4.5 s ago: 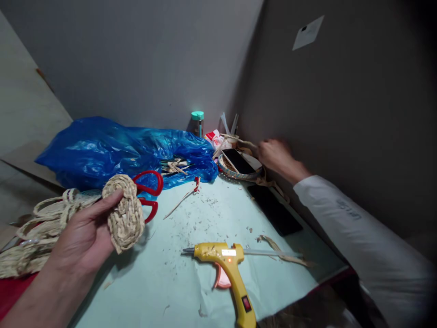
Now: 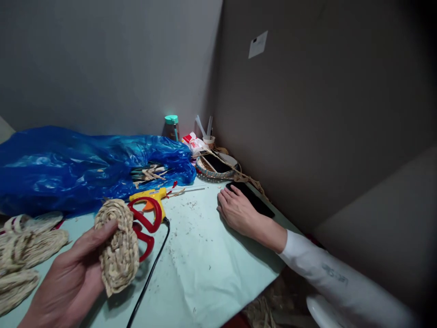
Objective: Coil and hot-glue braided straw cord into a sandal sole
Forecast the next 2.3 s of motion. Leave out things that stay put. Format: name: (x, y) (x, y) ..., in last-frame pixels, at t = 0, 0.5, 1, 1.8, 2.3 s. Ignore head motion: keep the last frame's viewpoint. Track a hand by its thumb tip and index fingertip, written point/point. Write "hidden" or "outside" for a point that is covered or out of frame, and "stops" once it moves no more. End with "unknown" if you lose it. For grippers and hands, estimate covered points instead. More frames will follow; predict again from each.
coiled straw sandal sole: (117, 246) (132, 241) (153, 234) (152, 216) (154, 215)
red-handled scissors: (134, 222) (149, 220) (166, 216) (190, 192) (185, 208)
left hand: (119, 229)/(122, 214) (133, 220)/(130, 214) (161, 209)/(162, 207) (142, 200)/(147, 194) (146, 203)/(150, 194)

